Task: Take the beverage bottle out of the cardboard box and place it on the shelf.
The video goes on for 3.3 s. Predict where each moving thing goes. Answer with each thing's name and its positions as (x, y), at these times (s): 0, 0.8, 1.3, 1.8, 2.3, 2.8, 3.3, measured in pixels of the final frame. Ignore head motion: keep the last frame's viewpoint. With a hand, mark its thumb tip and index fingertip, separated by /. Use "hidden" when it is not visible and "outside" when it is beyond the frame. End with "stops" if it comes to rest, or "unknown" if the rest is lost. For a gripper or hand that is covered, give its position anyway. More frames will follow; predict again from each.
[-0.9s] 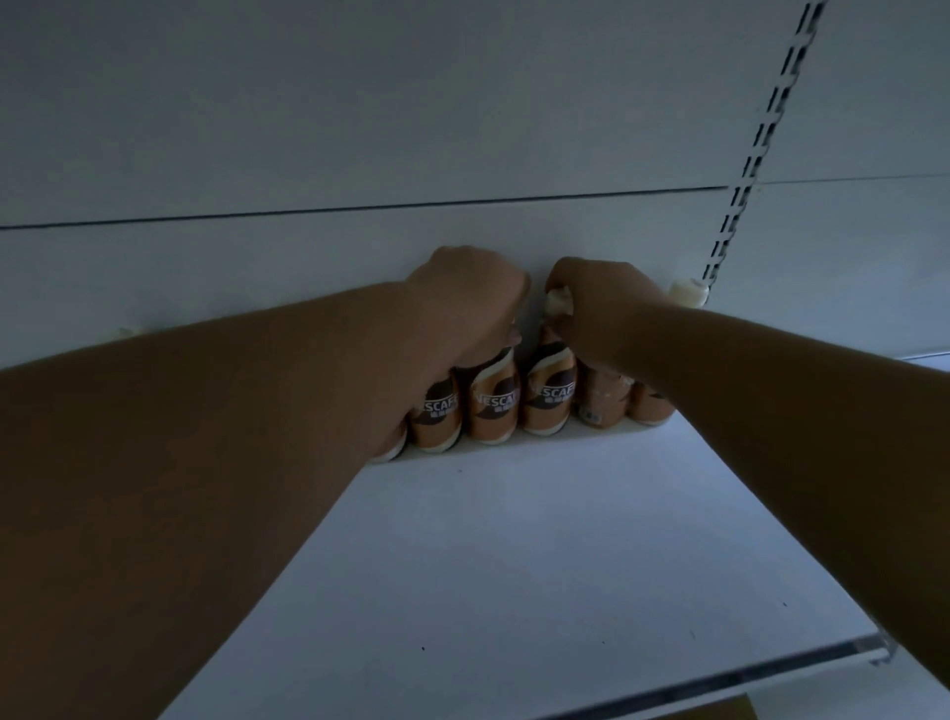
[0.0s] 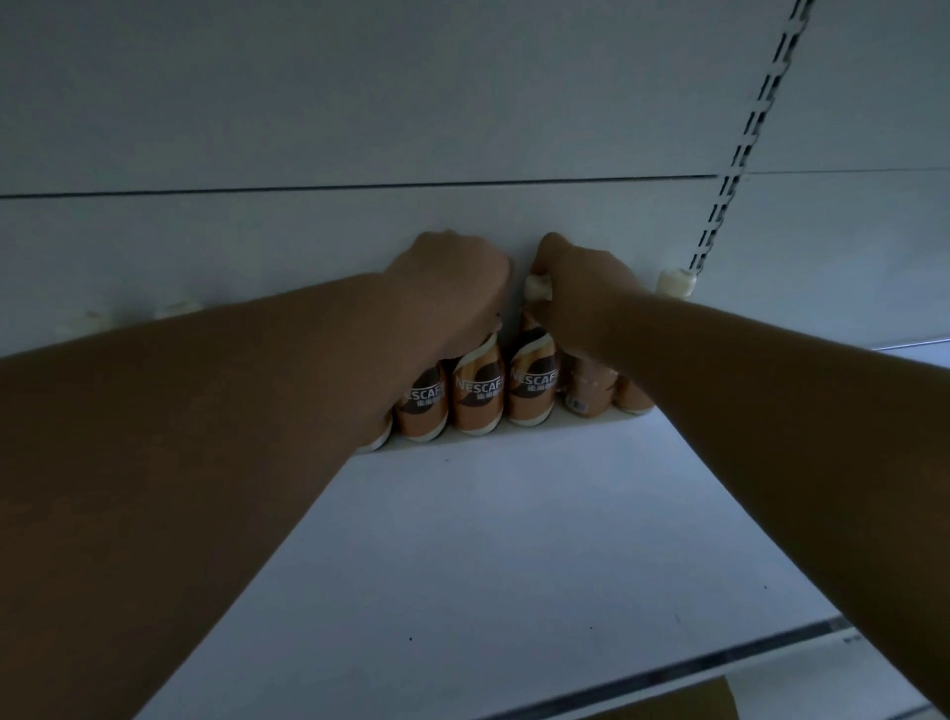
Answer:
Nescafe coffee bottle: (477, 379) (499, 404) (499, 404) (499, 404) hidden hidden hidden
Nescafe coffee bottle: (533, 368) (553, 377) (553, 377) (553, 377) (553, 377) (553, 377) hidden
Nescafe coffee bottle: (591, 380) (608, 358) (603, 364) (596, 361) (596, 362) (598, 363) (620, 351)
Nescafe coffee bottle: (634, 392) (662, 358) (666, 355) (656, 355) (646, 354) (647, 354) (666, 343)
left hand: (504, 310)/(492, 287) (634, 293)/(627, 255) (627, 297)/(637, 281) (611, 297)/(627, 285) (622, 293)/(610, 280) (624, 289)/(612, 267) (591, 368)/(599, 323)
right hand: (531, 293)/(539, 270) (651, 287)/(654, 260) (652, 291)/(648, 269) (641, 291)/(649, 277) (639, 301)/(637, 265) (641, 298)/(642, 261) (679, 346)/(694, 280)

